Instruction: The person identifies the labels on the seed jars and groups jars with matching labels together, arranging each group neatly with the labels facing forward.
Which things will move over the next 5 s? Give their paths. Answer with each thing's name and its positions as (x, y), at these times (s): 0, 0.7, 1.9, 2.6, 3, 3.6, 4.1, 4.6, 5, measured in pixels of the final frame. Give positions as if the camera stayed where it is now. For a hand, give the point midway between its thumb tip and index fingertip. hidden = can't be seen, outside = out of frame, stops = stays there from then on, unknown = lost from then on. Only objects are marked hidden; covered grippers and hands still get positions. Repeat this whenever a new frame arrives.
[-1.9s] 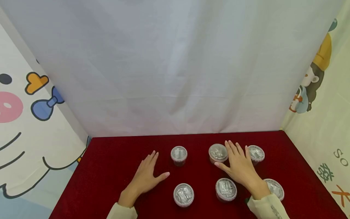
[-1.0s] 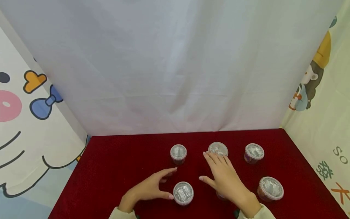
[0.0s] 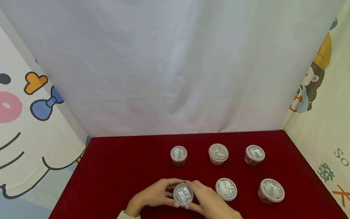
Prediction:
purple-label seed jar: (183, 195) (181, 183) (182, 178) stops
left hand: (181, 188) (178, 175) (176, 167) stops
right hand: (181, 190) (182, 175) (184, 166) (185, 162) stops

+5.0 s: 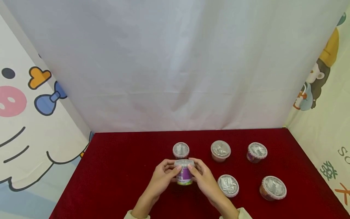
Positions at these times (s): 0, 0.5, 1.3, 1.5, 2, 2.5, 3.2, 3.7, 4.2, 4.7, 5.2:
purple-label seed jar: (184, 173) (185, 172) (185, 173) (184, 173) (184, 173) (183, 173) (183, 173) (174, 170) (167, 168) (163, 166) (159, 164)
left hand: (178, 161) (177, 160) (177, 160) (177, 161) (177, 161) (176, 161) (176, 162) (167, 159) (162, 158) (158, 156) (153, 154)
right hand: (186, 159) (186, 158) (186, 158) (186, 158) (186, 158) (184, 159) (184, 159) (176, 156) (169, 155) (166, 154) (161, 152)

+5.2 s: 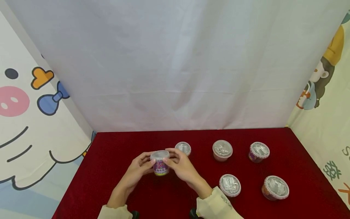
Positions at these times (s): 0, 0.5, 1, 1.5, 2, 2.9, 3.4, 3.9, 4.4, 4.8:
purple-label seed jar: (160, 163) (153, 160) (147, 157) (143, 156) (140, 152) (136, 151) stops
left hand: (155, 153) (149, 151) (143, 149) (139, 148) (135, 145) (132, 146) (132, 147) (131, 147) (133, 141) (144, 139)
right hand: (163, 151) (157, 149) (151, 147) (146, 147) (142, 144) (139, 145) (139, 146) (140, 147) (149, 141) (159, 136)

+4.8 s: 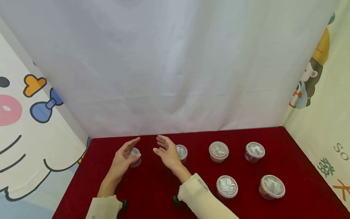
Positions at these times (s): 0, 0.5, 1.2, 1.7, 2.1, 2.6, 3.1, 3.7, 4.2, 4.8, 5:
red-label seed jar: (182, 154) (182, 154) (182, 154) (182, 154) (180, 155) (180, 155) (178, 156) (175, 159) (177, 160) stops
left hand: (140, 143) (156, 146) (167, 149) (172, 150) (173, 150) (173, 150) (170, 149) (168, 149) (169, 151) stops
right hand: (155, 140) (170, 135) (181, 140) (183, 146) (182, 148) (180, 149) stops

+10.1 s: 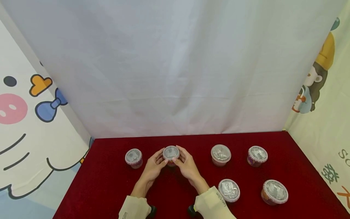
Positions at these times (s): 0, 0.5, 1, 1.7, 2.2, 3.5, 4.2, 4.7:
left hand: (165, 151) (166, 153) (165, 153) (178, 158) (193, 168) (215, 182) (220, 184) (220, 184)
right hand: (172, 149) (173, 151) (175, 151) (183, 149) (192, 151) (223, 168) (225, 180) (223, 184)

